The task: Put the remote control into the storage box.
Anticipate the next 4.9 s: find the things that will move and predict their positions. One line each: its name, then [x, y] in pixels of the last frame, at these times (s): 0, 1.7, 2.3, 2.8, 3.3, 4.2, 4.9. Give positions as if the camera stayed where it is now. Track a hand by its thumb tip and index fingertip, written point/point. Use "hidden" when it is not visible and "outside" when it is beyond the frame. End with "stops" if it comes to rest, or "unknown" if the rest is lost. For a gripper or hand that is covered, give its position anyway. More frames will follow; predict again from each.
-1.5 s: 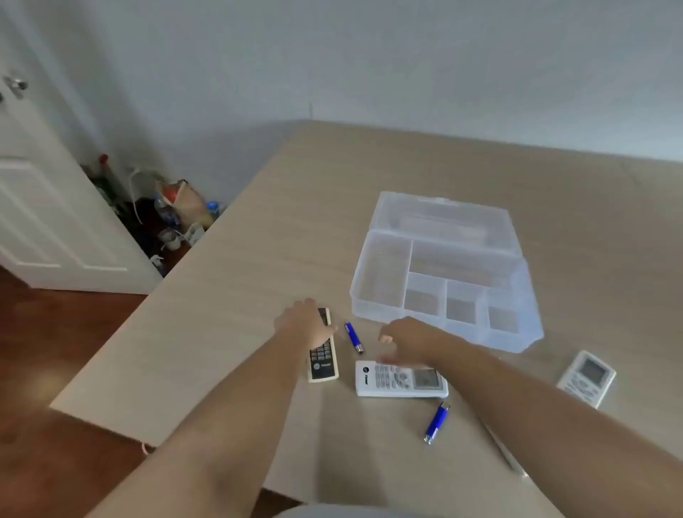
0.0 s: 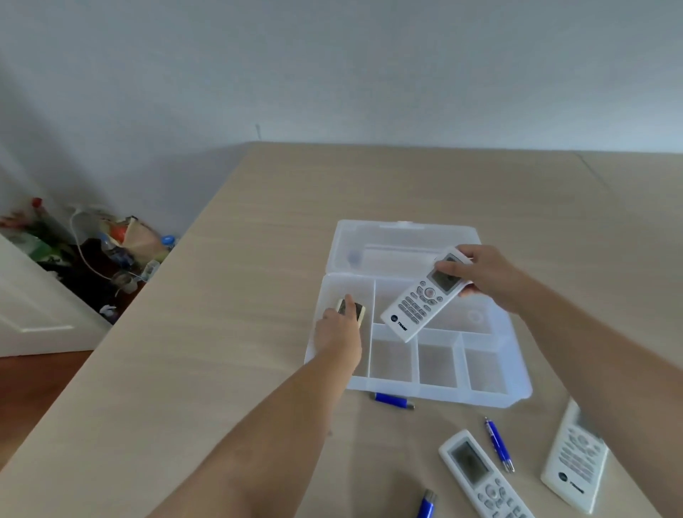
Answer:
black and cream remote control: [350, 313] [335, 316] [334, 325] [334, 333] stops
white remote control: [427, 294] [415, 310] [424, 313] [424, 313] [424, 313] [424, 313] hidden
white remote control: [486, 481] [486, 481] [486, 481] [487, 494] [489, 489] [417, 303] [418, 308]
white remote control: [577, 456] [577, 456] [577, 456] [595, 467] [599, 457] [541, 307] [534, 305]
left hand: [351, 342]/[345, 291] [381, 337]/[370, 339] [389, 321]/[368, 312] [483, 476]/[493, 426] [459, 500]/[462, 463] [444, 313]/[437, 279] [423, 312]/[435, 289]
right hand: [436, 267]/[438, 269] [426, 330]/[448, 317] [462, 278]/[469, 292] [564, 387]/[588, 407] [553, 427]/[593, 414] [567, 276]/[554, 281] [565, 271]/[550, 290]

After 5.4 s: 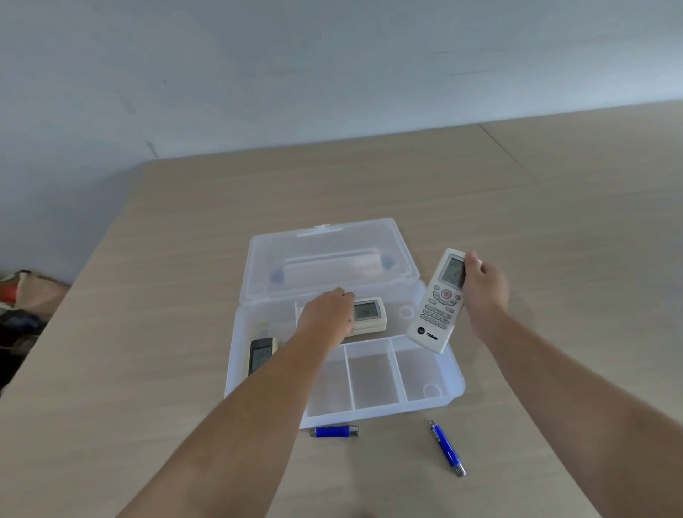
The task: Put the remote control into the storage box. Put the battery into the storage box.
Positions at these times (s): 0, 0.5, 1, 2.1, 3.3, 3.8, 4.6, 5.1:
white remote control: [348, 317] [333, 322] hidden hidden hidden hidden hidden hidden
white remote control: [443, 300] [367, 306] [337, 310] stops
blue battery: [250, 485] [250, 485] [250, 485] [242, 480] [341, 362] [358, 347] [414, 386] [433, 387]
blue battery: [334, 431] [334, 431] [334, 431] [322, 434] [423, 371] [428, 380] [441, 387] [441, 387]
left hand: [348, 316]/[347, 300] [237, 345]/[237, 338] [227, 347]/[233, 342] [234, 460]/[228, 484] [342, 362]/[353, 356] [362, 347]/[355, 334] [429, 372]/[411, 375] [425, 369]/[427, 377]
right hand: [473, 253]/[467, 278] [409, 286]/[396, 297] [344, 317]/[388, 304] [334, 442]/[336, 433] [418, 356]/[415, 342] [436, 361]/[429, 362] [448, 352]/[447, 337] [449, 355]/[450, 342]

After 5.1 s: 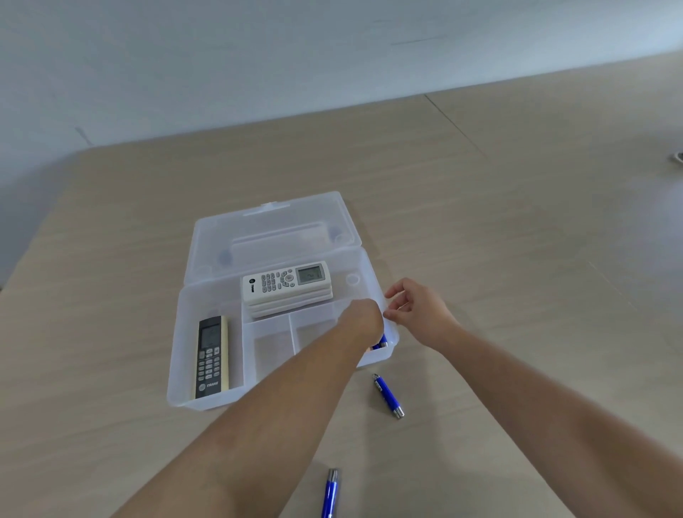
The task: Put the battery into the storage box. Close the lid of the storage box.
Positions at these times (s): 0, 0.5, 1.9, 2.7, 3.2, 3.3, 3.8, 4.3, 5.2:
blue battery: [388, 395] [388, 395] [344, 356] [365, 342] stops
blue battery: [330, 494] [330, 494] [301, 398] [299, 323] [337, 307] [348, 310] hidden hidden [356, 341]
left hand: [368, 328]/[369, 335] [367, 326]/[366, 321] [301, 378]/[290, 403] [295, 302]/[289, 321] [339, 298]/[331, 306] [349, 305]/[340, 312] [361, 315]/[361, 315] [363, 316]/[370, 319] [306, 254]/[305, 260]
right hand: [386, 312]/[386, 300] [385, 312]/[387, 301] [337, 350]/[336, 340] [372, 321]/[360, 325] [375, 299]/[373, 283] [382, 307]/[381, 290] [381, 307]/[385, 296] [381, 306]/[385, 296] [385, 257]/[393, 258]

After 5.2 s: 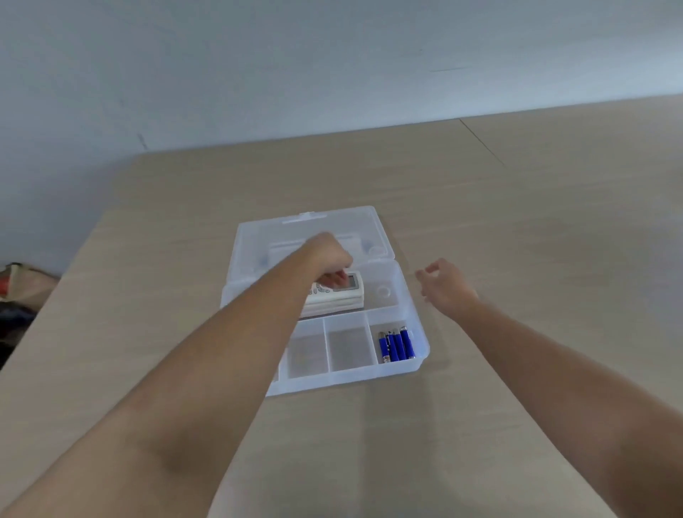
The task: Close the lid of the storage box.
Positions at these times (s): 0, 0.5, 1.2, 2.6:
translucent plastic storage box lid: [308, 238] [308, 240] [305, 212] [311, 331]
left hand: [343, 262]/[341, 268] [239, 269]/[220, 285] [226, 276]/[222, 264] [288, 407]/[268, 356]
right hand: [417, 271]/[424, 273] [376, 251]/[389, 255] [387, 243]/[386, 248] [372, 386]/[372, 334]

